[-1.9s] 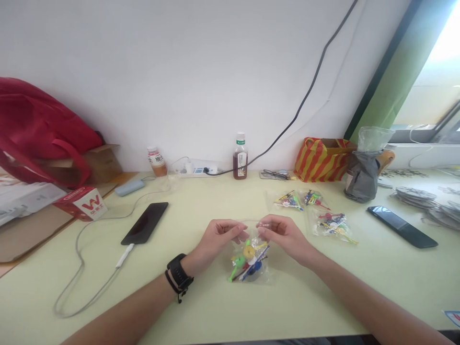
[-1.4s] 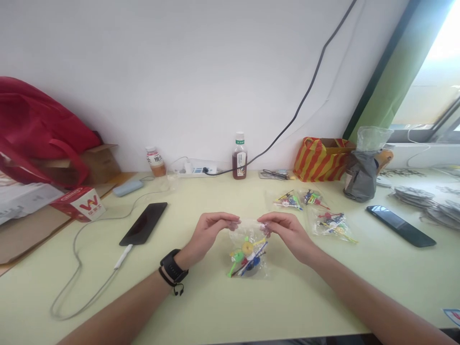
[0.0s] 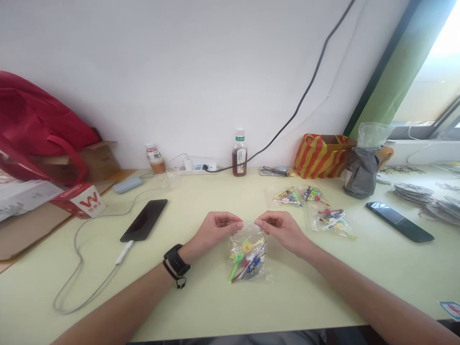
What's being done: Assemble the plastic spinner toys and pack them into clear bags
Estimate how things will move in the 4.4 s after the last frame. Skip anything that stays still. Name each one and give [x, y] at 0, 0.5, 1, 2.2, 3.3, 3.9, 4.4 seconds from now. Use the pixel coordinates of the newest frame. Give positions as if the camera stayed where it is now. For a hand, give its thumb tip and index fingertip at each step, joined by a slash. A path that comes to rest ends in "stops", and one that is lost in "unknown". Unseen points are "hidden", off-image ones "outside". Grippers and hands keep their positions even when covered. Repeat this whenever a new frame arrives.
clear bag of colorful spinner parts: [249, 255] [250, 257] [249, 255] [251, 240] [249, 242] [248, 244] [250, 249]
right hand: [256, 223]/[256, 229] [255, 227]/[256, 231] [257, 227]/[256, 226] [264, 218]/[259, 218] [262, 224]/[257, 223] [257, 224]/[258, 224] [256, 225]/[255, 227]

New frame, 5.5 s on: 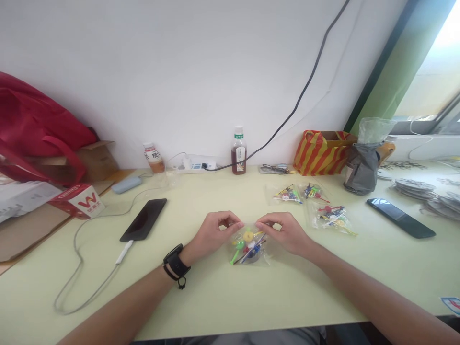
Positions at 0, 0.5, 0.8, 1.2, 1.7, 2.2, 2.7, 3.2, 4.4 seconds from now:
clear bag of colorful spinner parts: [249, 246] [247, 254] [246, 261] [249, 267] [255, 260] [271, 209] [271, 217] [290, 206] [286, 208]
left hand: [244, 224]/[243, 229] [248, 231]/[248, 237] [251, 238]/[249, 243] [250, 243]/[246, 246] [247, 239]/[229, 242] [233, 210]/[228, 232] [234, 209]/[229, 231] [234, 211]/[229, 232] [237, 215]/[231, 237]
right hand: [258, 225]/[256, 232] [254, 232]/[254, 236] [252, 239]/[254, 246] [251, 245]/[256, 249] [256, 241]/[259, 243] [268, 225]/[263, 233] [267, 232]/[263, 240] [281, 217]/[275, 221] [287, 204]/[291, 191]

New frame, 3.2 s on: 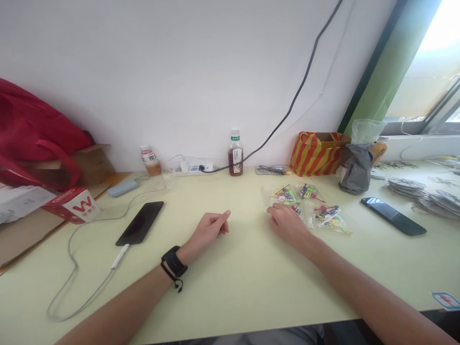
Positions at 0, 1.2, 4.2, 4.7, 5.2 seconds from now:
clear bag of colorful spinner parts: [286, 207] [283, 209] [276, 209] stops
left hand: [231, 212]/[226, 234] [233, 217]/[228, 238] [266, 177]/[265, 162] unknown
right hand: [278, 218]/[272, 222] [284, 205]/[287, 192] unknown

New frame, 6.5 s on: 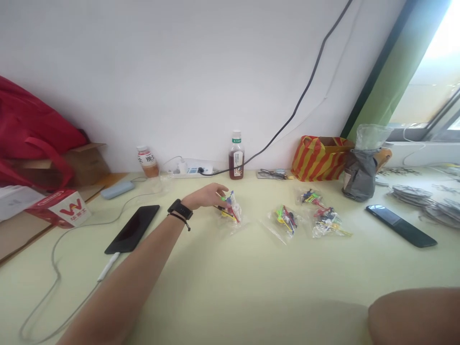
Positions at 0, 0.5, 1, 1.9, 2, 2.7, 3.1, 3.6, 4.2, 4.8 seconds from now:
clear plastic bag: [230, 210] [226, 212] [226, 210] [258, 160] [271, 176] hidden hidden hidden hidden hidden
black spinner stick: hidden hidden hidden [217, 224] [217, 224] [207, 226] [210, 195] [212, 192] [221, 187] [222, 208]
black spinner disc: hidden hidden hidden [217, 223] [217, 223] [206, 223] [207, 194] [208, 191] [208, 200] [208, 206]
green spinner disc: hidden hidden [222, 202] [224, 210] [224, 210] [223, 210] [204, 238] stops
yellow spinner stick: hidden hidden hidden [226, 219] [226, 219] [225, 222] [214, 240] stops
yellow spinner disc: hidden hidden hidden [225, 218] [225, 218] [224, 220] [214, 241] stops
red spinner stick: hidden hidden hidden [229, 217] [229, 217] [227, 225] [220, 241] stops
left hand: [232, 207]/[229, 193] [232, 199]/[226, 200] [233, 197]/[231, 198] [219, 178]/[217, 184] [218, 208]/[207, 209] [213, 210]/[207, 213] [209, 181]/[203, 188] [213, 178]/[207, 186] [218, 199]/[220, 199] [208, 209]/[209, 205]

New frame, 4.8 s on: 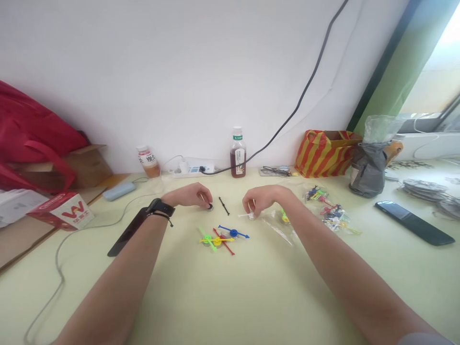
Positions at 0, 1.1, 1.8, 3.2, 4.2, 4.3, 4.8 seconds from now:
white spinner stick: [246, 215] [212, 196] [228, 202] hidden hidden hidden hidden
white spinner disc: [251, 216] [232, 197] [219, 205] hidden hidden hidden hidden
blue spinner stick: [234, 232] [234, 232] [234, 232] [224, 204] [227, 215] stops
blue spinner disc: [234, 233] [234, 233] [234, 233] [223, 205] [210, 215] hidden hidden
green spinner stick: [207, 239] [207, 239] [207, 239] [207, 239] [207, 239] [207, 240] [208, 219]
green spinner disc: [207, 239] [207, 239] [207, 239] [207, 239] [207, 239] [206, 239] [208, 218]
left hand: [211, 209]/[211, 204] [223, 204]/[221, 201] [212, 215]/[218, 204] [216, 191]/[215, 176] [212, 215]/[215, 214] [210, 211]/[213, 209] [193, 194]/[195, 193]
right hand: [257, 220]/[250, 214] [232, 204]/[230, 197] [226, 208]/[228, 202] [224, 207]/[227, 207] [217, 244]/[223, 234] [209, 247]/[219, 238] [207, 219]/[208, 220]

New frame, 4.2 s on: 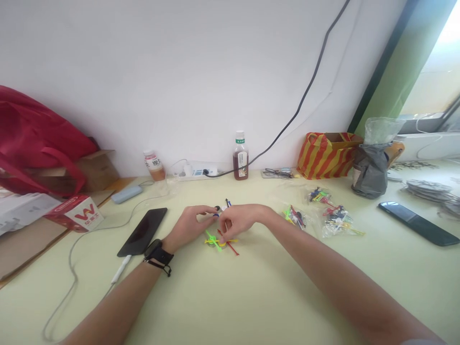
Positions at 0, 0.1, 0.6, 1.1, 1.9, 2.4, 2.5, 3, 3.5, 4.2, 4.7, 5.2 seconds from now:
blue spinner stick: [230, 203] [230, 203] [230, 203] [230, 203] [230, 203] [230, 203] [230, 214] [229, 216] stops
green spinner stick: [213, 241] [212, 240] [213, 219] [223, 209] [227, 217] [231, 223] stops
green spinner disc: [212, 240] [211, 239] [213, 218] [216, 217] [222, 215] stops
yellow spinner stick: [221, 242] [221, 242] [221, 242] [221, 242] [221, 242] [221, 242] [221, 242] [216, 248] [221, 208] [218, 204] [239, 207] [234, 222]
yellow spinner disc: [221, 243] [221, 243] [221, 243] [221, 243] [221, 243] [221, 243] [221, 243] [220, 246] [219, 229] [218, 208] [221, 230] [217, 228]
left hand: [217, 216]/[219, 215] [215, 212]/[217, 210] [198, 195]/[200, 194] [221, 213]/[221, 213] [224, 223]/[228, 205] [226, 225]/[227, 207] [225, 225]/[227, 207] [221, 220]/[224, 206] [208, 203]/[212, 198] [217, 214]/[219, 208] [219, 233]/[217, 234] [222, 226]/[227, 205]
right hand: [222, 244]/[228, 235] [214, 247]/[224, 238] [212, 219]/[213, 220] [220, 206]/[223, 209] [230, 212]/[227, 205] [231, 223]/[229, 215] [232, 224]/[229, 214] [224, 260]/[226, 246] [220, 221]/[223, 217] [220, 209]/[219, 205] [238, 210]/[237, 204] [231, 214]/[223, 206]

